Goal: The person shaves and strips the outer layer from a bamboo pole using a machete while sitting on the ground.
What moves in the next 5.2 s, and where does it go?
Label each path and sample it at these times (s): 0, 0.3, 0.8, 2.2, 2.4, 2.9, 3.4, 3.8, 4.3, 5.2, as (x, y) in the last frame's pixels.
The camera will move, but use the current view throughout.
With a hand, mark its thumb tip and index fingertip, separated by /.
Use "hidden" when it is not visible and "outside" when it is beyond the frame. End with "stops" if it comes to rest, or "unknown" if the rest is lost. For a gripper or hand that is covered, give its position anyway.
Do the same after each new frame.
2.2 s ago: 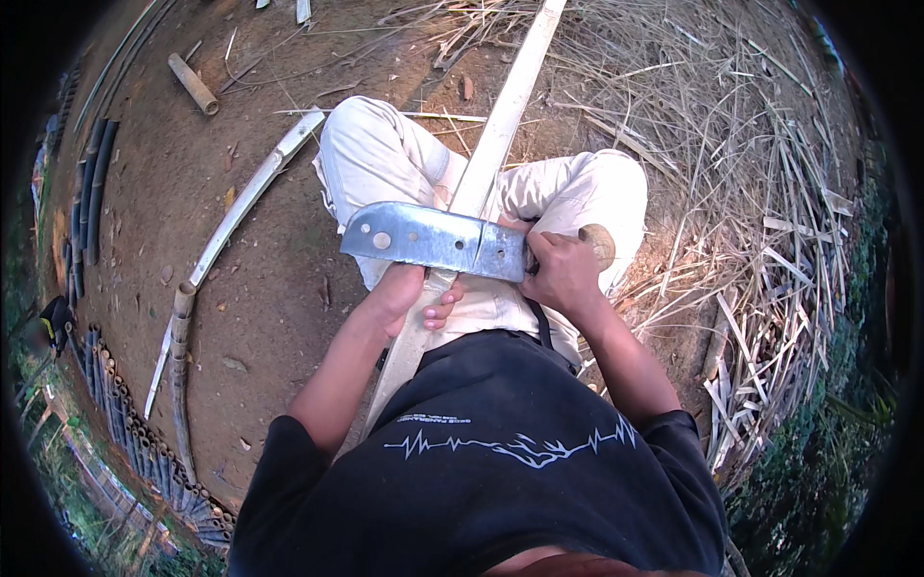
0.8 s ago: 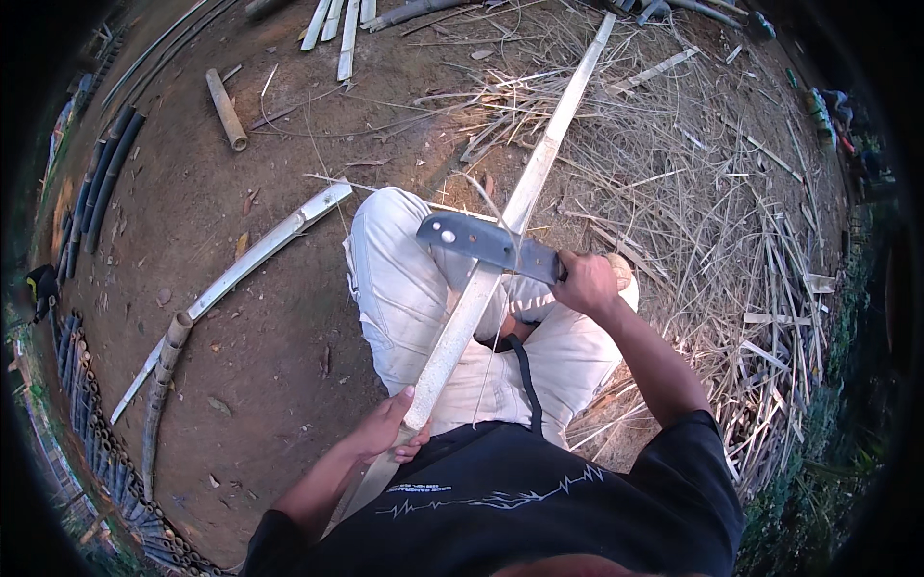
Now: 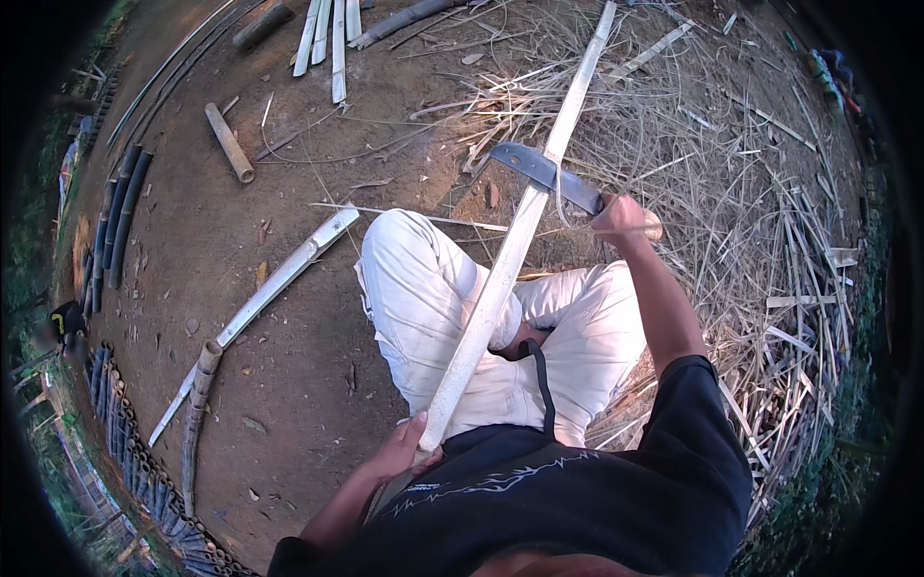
machete with wooden handle: (572, 188) (517, 281) (543, 226) (591, 276) (561, 285) (495, 330) (521, 292) (481, 358) (568, 261) (539, 274)
long split bamboo slat: (508, 263) (501, 252) (486, 263) (535, 176) (565, 176) (525, 232) (521, 233) (515, 270) (533, 288) (499, 355)
left hand: (420, 412)/(439, 443) (407, 406)/(425, 438) (375, 435)/(392, 465) (492, 216)/(496, 244) (527, 173)/(541, 208) (461, 228)/(449, 220) (396, 392)/(376, 408) (414, 421)/(396, 440) (459, 437)/(437, 454) (478, 412)/(463, 434)
right hand: (586, 223)/(596, 218) (556, 261)/(556, 247) (583, 226)/(587, 219) (578, 324)/(581, 335) (559, 332)/(568, 331) (520, 364)/(536, 347) (539, 339)/(554, 334) (515, 384)/(531, 365) (577, 308)/(594, 305) (582, 305)/(587, 295)

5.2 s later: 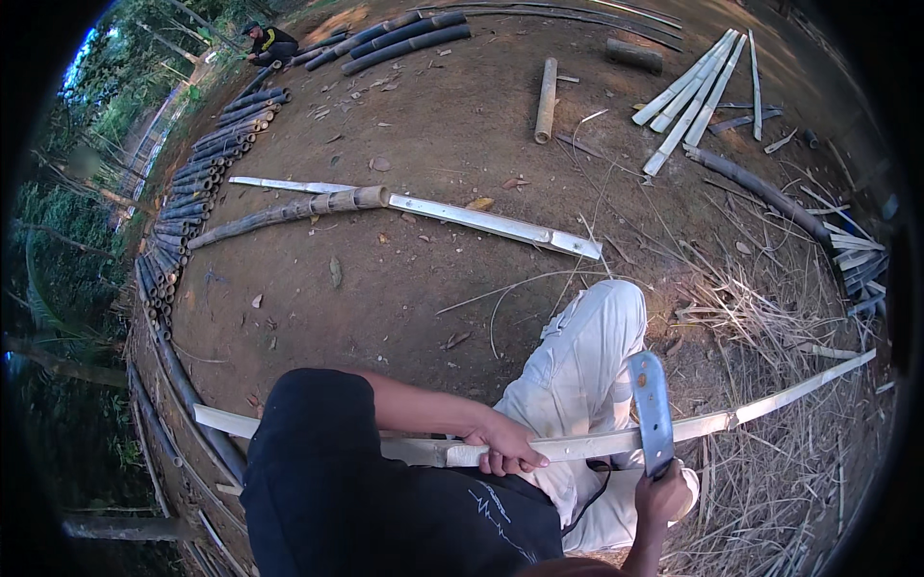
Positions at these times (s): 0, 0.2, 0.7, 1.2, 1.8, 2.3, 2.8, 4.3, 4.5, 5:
machete with wooden handle: (657, 427) (720, 436) (689, 427) (694, 429) (604, 442) (612, 436) (642, 479) (647, 445) (679, 432) (652, 450)
long split bamboo slat: (593, 446) (592, 447) (622, 429) (636, 428) (666, 421) (694, 408) (699, 400) (629, 428) (649, 422) (631, 428)
left hand: (548, 464)/(520, 466) (532, 471)/(504, 473) (528, 447)/(492, 450) (519, 454)/(496, 453) (503, 460)/(477, 448) (517, 413)/(497, 391) (651, 412)/(631, 369) (577, 432)/(556, 444) (577, 432)/(555, 444) (570, 438)/(549, 450)
right hand: (656, 473)/(665, 471) (700, 471)/(702, 479) (677, 466)/(684, 467) (671, 471)/(678, 474) (621, 477)/(636, 473) (600, 474)/(619, 474) (614, 506)/(618, 515) (662, 480)/(670, 482) (666, 475)/(675, 478) (679, 477)/(686, 477)

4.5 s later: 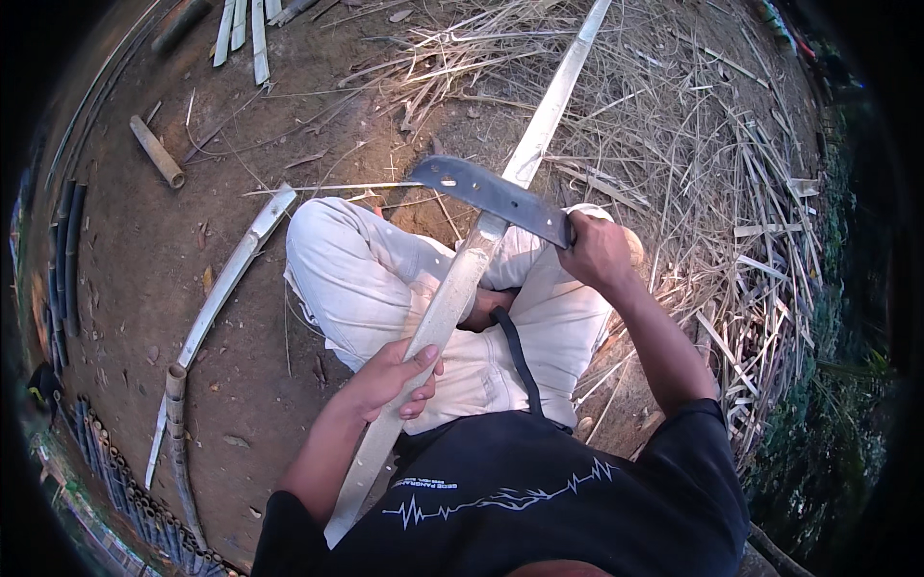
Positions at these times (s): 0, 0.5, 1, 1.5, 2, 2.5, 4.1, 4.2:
machete with wooden handle: (520, 206) (520, 247) (532, 176) (505, 243) (485, 296) (523, 211) (541, 116) (534, 115)
long split bamboo slat: (479, 248) (474, 272) (470, 263) (514, 203) (529, 190) (527, 187) (450, 221) (448, 214)
left hand: (434, 350)/(437, 374) (436, 363)/(439, 387) (411, 400)/(415, 418) (458, 343)/(458, 356) (464, 346)/(459, 360) (463, 348)/(462, 363) (357, 466)/(360, 478) (356, 466)/(359, 478)
right hand: (560, 246)/(570, 237) (572, 230)/(578, 222) (568, 206)/(580, 201) (546, 280)/(556, 269) (532, 299)/(539, 284) (554, 253)/(564, 243) (562, 146)/(568, 145) (557, 148)/(563, 147)

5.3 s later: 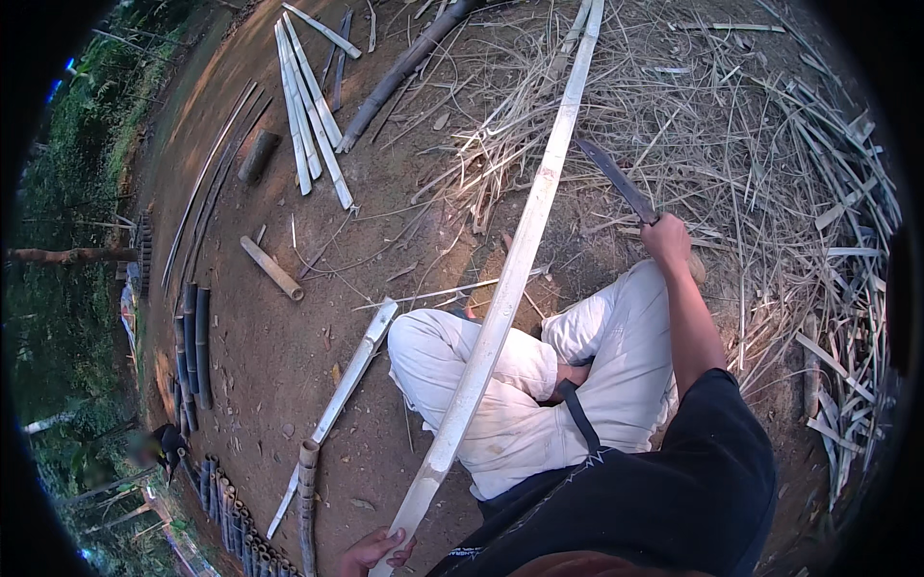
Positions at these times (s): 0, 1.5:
machete with wooden handle: (634, 199) (685, 319)
long split bamboo slat: (507, 296) (506, 265)
left hand: (402, 533)/(411, 547) (477, 477)/(453, 473)
right hand: (647, 224)/(658, 224) (508, 160)/(502, 189)

